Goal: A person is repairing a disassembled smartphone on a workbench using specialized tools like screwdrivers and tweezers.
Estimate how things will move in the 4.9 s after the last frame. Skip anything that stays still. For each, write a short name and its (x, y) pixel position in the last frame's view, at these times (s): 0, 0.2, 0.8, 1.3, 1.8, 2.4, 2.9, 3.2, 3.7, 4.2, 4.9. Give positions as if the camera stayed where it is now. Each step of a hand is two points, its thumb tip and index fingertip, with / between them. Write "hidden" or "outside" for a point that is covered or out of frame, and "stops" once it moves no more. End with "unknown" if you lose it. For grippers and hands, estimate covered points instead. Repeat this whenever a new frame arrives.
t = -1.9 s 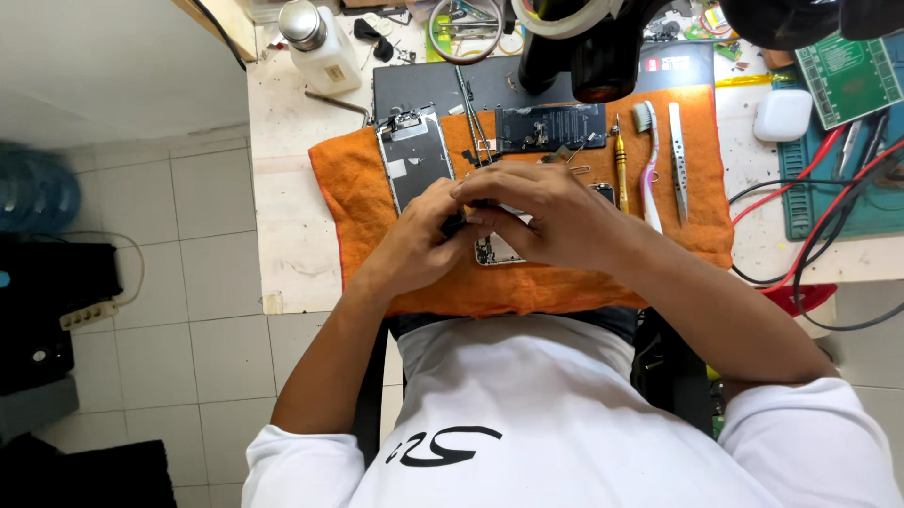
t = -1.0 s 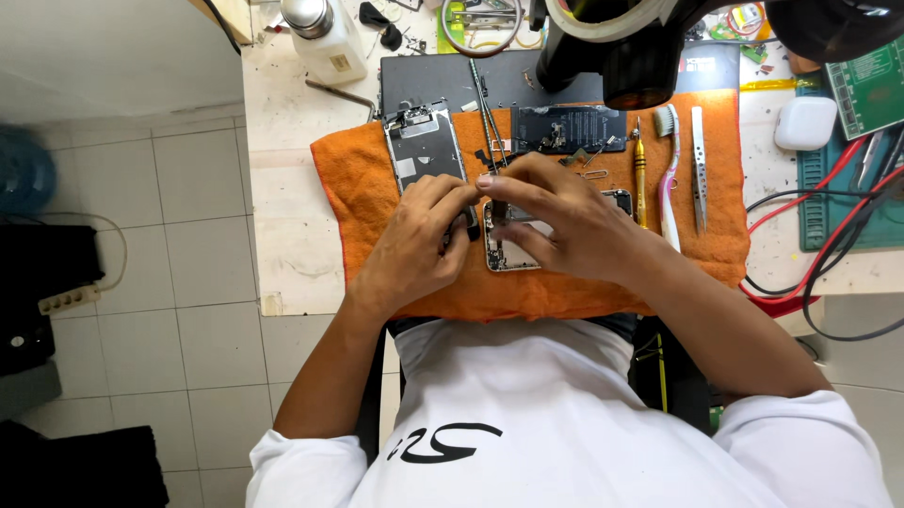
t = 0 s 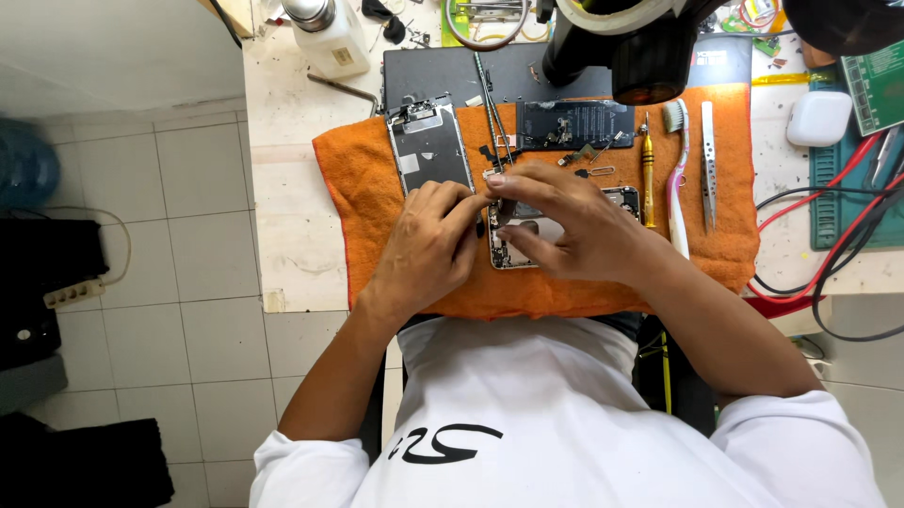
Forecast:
black and grey screwdriver: (504, 205) (506, 205) (504, 205) (518, 191) (568, 156) (722, 152) (705, 149) (720, 141) (729, 150) (703, 167) (691, 173)
left hand: (470, 223)/(492, 207) (472, 223)/(497, 207) (473, 221)/(484, 218) (473, 219)/(493, 208) (505, 230)/(508, 219) (527, 195)/(524, 200) (540, 131)/(551, 130) (531, 135)/(542, 124) (586, 174)/(576, 186) (585, 213)/(582, 194) (585, 203)/(582, 184)
right hand: (507, 231)/(487, 182) (506, 225)/(487, 182) (509, 230)/(482, 181) (513, 213)/(511, 152) (549, 180)/(606, 95) (686, 171)/(803, 105) (656, 170)/(766, 132) (669, 161)/(790, 120) (697, 167)/(797, 126) (668, 179)/(762, 137) (661, 184)/(742, 141)

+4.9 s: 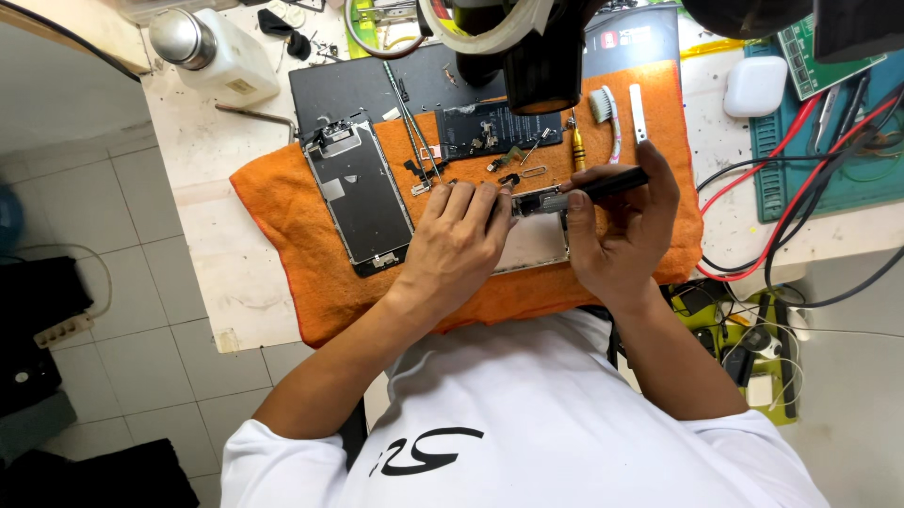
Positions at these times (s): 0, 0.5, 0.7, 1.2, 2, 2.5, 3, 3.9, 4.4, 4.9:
black and grey screwdriver: (590, 190) (592, 187) (651, 151) (639, 153) (615, 130) stops
gold screwdriver: (578, 152) (578, 152) (578, 152) (578, 152) (573, 147) (580, 143) (534, 212) (522, 210) stops
left hand: (510, 214)/(504, 196) (505, 216)/(505, 199) (511, 217)/(507, 196) (524, 221)/(515, 199) (480, 217)/(480, 217) (487, 223)/(485, 214) (472, 221)/(483, 220) (473, 225)/(492, 219) stops
right hand: (578, 192)/(648, 143) (580, 185)/(668, 144) (617, 158)/(735, 97) (622, 160)/(645, 119) (579, 161)/(589, 152) (578, 160)/(597, 159) (555, 221)/(558, 208) (553, 210)/(558, 209) stops

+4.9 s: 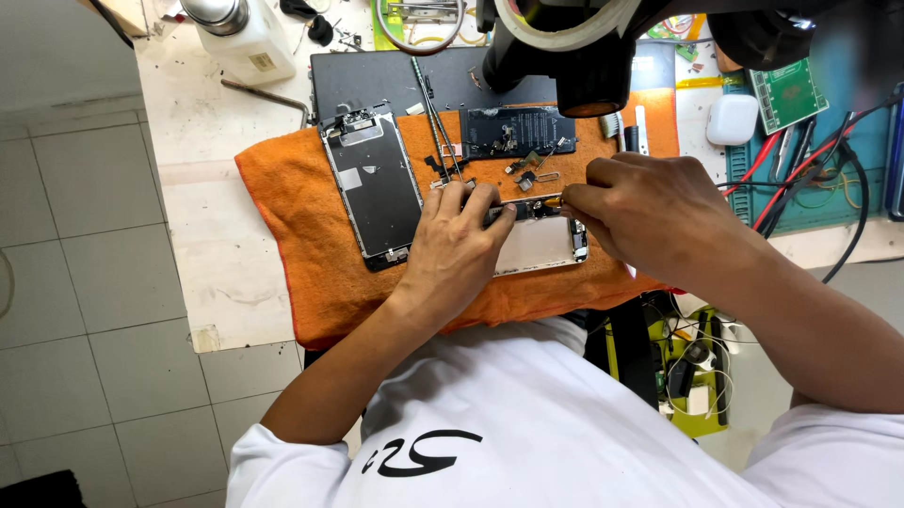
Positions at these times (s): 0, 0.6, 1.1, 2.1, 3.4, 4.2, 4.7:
gold screwdriver: (555, 202) (555, 201) hidden hidden hidden hidden (574, 195)
left hand: (498, 217)/(511, 214) (498, 218)/(513, 214) (502, 220)/(511, 214) (432, 218)/(449, 197) (432, 229)/(439, 209) (452, 225)/(453, 205) (493, 212)/(504, 212)
right hand: (578, 208)/(579, 210) (580, 209)/(582, 213) (575, 195)/(589, 211) (595, 192)/(557, 200) (555, 202)/(542, 186) (569, 201)/(575, 207) (594, 202)/(591, 196)

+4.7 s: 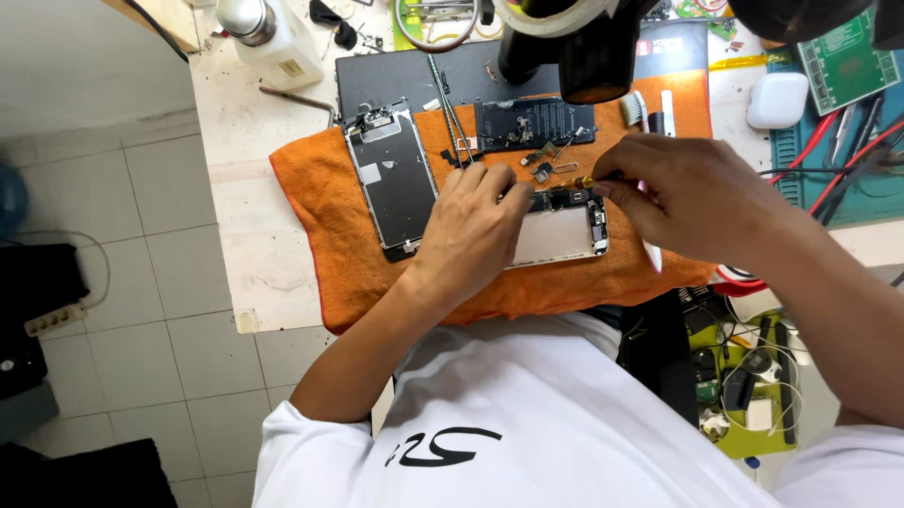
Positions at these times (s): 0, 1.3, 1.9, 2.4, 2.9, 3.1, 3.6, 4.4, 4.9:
gold screwdriver: (588, 182) (653, 183) (621, 192) hidden hidden hidden hidden (636, 205) (636, 205)
phone logic board: (542, 202) (542, 202) (542, 202) (538, 197) (516, 205) (514, 206) (505, 206) (496, 210) (470, 215)
left hand: (504, 200)/(515, 200) (551, 186)/(555, 178) (519, 211)/(517, 190) (506, 212)/(507, 209) (456, 193)/(470, 178) (456, 204)/(465, 192) (454, 235)/(453, 223) (469, 231)/(494, 195) (474, 227)/(487, 203)
right hand: (607, 188)/(606, 182) (658, 201)/(656, 183) (612, 212)/(621, 206) (544, 206)/(554, 175) (535, 215)/(536, 188) (536, 215)/(538, 190) (533, 212)/(529, 192) (512, 223)/(505, 198) (491, 223)/(472, 213)

